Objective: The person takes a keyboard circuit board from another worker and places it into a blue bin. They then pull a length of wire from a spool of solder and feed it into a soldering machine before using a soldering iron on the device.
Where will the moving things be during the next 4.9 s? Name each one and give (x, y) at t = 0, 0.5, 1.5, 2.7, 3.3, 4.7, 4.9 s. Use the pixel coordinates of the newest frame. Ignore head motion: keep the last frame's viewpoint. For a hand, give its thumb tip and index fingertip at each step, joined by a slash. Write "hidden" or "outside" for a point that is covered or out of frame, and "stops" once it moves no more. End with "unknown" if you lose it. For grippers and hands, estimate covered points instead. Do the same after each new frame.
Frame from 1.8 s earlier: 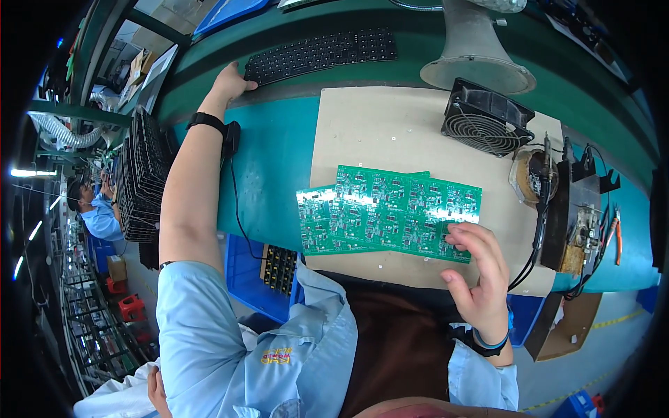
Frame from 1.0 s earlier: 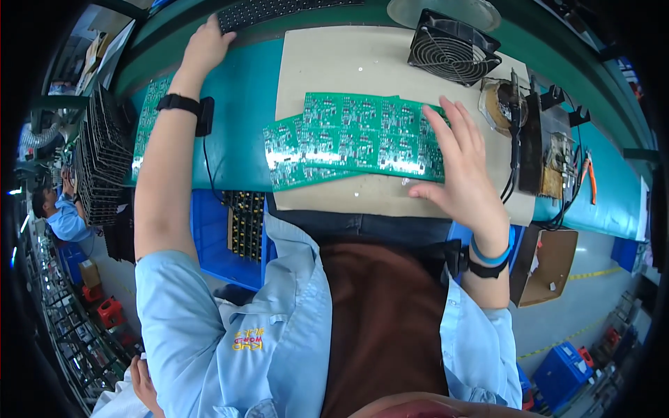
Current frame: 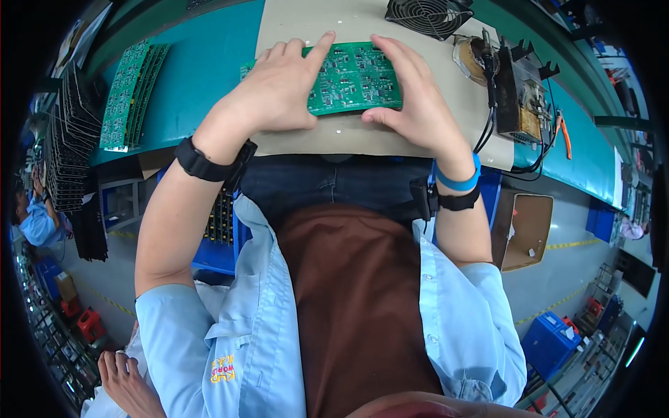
thin stack of green circuit boards: (324, 80) (250, 123) (216, 180) stops
thick stack of green circuit boards: (132, 94) (132, 94) (132, 94) (130, 98) (101, 158) (216, 221) (219, 226)
left hand: (307, 108)/(326, 35) (233, 188)/(208, 90) (233, 179)/(206, 165) (129, 92)/(134, 97) (99, 164)/(104, 148) (220, 225)/(215, 221) (221, 231)/(211, 230)
right hand: (369, 112)/(375, 42) (406, 98)/(417, 64) (444, 97)/(452, 73) (140, 103)/(154, 89) (144, 172)/(138, 160) (212, 133)/(208, 133) (203, 145)/(193, 137)

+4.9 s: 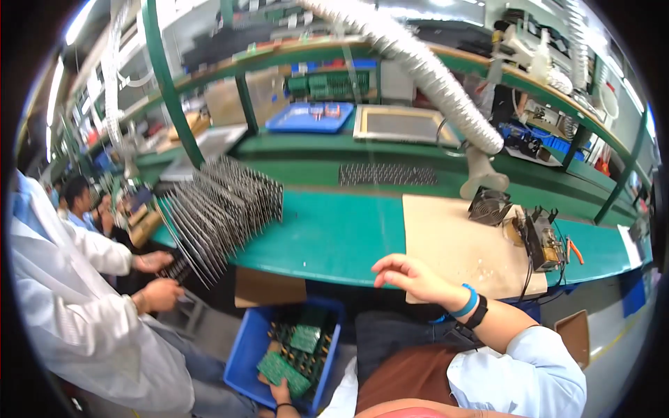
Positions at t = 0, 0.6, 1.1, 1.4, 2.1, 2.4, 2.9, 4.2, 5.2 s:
thick stack of green circuit boards: (284, 373) (310, 378) (310, 378) hidden hidden hidden hidden hidden hidden
green spool of solder wire: hidden hidden hidden hidden hidden hidden hidden (592, 102) (587, 198)
left hand: (284, 378)/(271, 374) (337, 248)/(299, 174) unknown
right hand: (384, 276)/(373, 270) (403, 272)/(388, 256) (436, 272)/(426, 265) (437, 274)/(427, 269) (459, 276)/(451, 273) (467, 263)/(459, 259) (478, 257)/(469, 249) (597, 151)/(563, 117) (595, 224)/(584, 229)

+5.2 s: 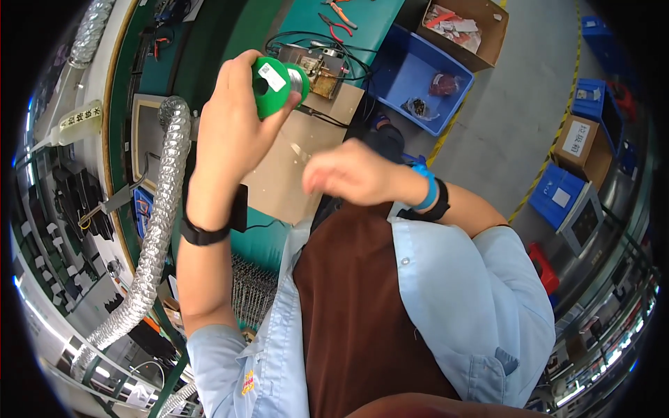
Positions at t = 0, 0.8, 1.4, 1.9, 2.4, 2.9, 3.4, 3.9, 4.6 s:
green spool of solder wire: (279, 86) (304, 112) (313, 106) (326, 73) (333, 52) (281, 20) (234, 29) (238, 48) (234, 47)
left hand: (298, 96)/(260, 58) (310, 116)/(287, 86) (318, 125)/(309, 101) (329, 71)/(314, 44) (333, 33)/(328, 30) (289, 13)/(273, 6) (244, 17)/(217, 27) (247, 48)/(223, 46) (237, 46)/(216, 40)
right hand: (316, 177)/(313, 176) (342, 152)/(337, 159) (335, 161)/(330, 166) (359, 97)/(353, 103) (361, 51)/(353, 59) (391, 44)/(382, 55) (358, 70)/(357, 83) (315, 69)/(322, 83) (319, 78)/(324, 94)

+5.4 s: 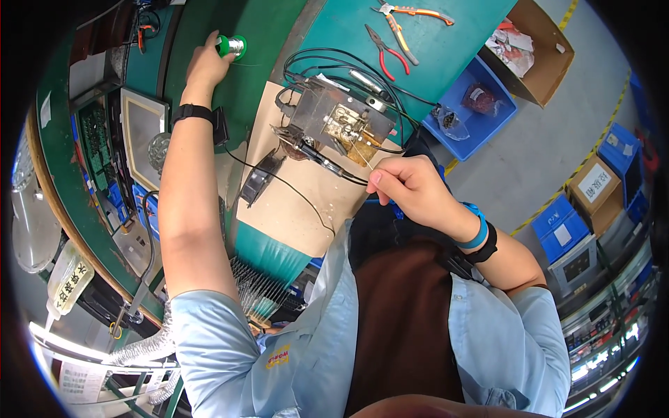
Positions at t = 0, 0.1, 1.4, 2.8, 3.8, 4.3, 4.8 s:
left hand: (233, 49)/(207, 40) (230, 52)/(203, 42) (252, 109)/(252, 105) (307, 104)/(306, 100) (314, 114)/(314, 111) (285, 99)/(283, 95) (309, 109)/(304, 102)
right hand: (373, 175)/(374, 191) (373, 178)/(374, 193) (376, 145)/(374, 136) (372, 133)/(365, 110) stops

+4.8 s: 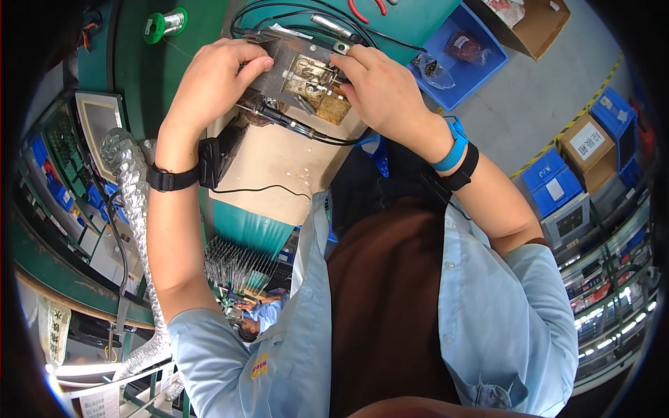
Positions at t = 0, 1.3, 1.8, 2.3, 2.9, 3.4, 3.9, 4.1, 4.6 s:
left hand: (267, 63)/(262, 57) (276, 66)/(272, 63) (271, 67)/(268, 65) (230, 65)/(231, 62) (258, 66)/(257, 66) (246, 65)/(244, 64) (266, 68)/(266, 67) (266, 70)/(266, 67) (249, 62)/(251, 61)

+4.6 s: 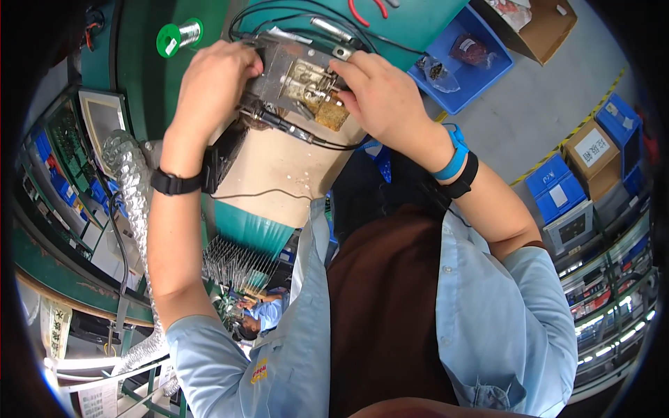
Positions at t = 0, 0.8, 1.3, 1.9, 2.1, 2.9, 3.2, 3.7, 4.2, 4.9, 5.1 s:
green spool of solder wire: (180, 37) (180, 37) (180, 37) (180, 37) (180, 37) (180, 37) (180, 37) (188, 36) (154, 48) (205, 111) (207, 108)
metal spool rod: (332, 29) (332, 29) (332, 29) (332, 29) (332, 29) (332, 29) (332, 29) (336, 34) (359, 27) (286, 42) (266, 51)
left hand: (247, 67)/(249, 66) (272, 82)/(264, 81) (272, 76)/(260, 74) (267, 75)/(260, 80) (268, 77)/(260, 80) (276, 74)/(273, 71) (258, 74)/(255, 63) (193, 34)/(169, 25) (164, 55)/(133, 54) (227, 117)/(187, 117) (233, 111)/(194, 108)

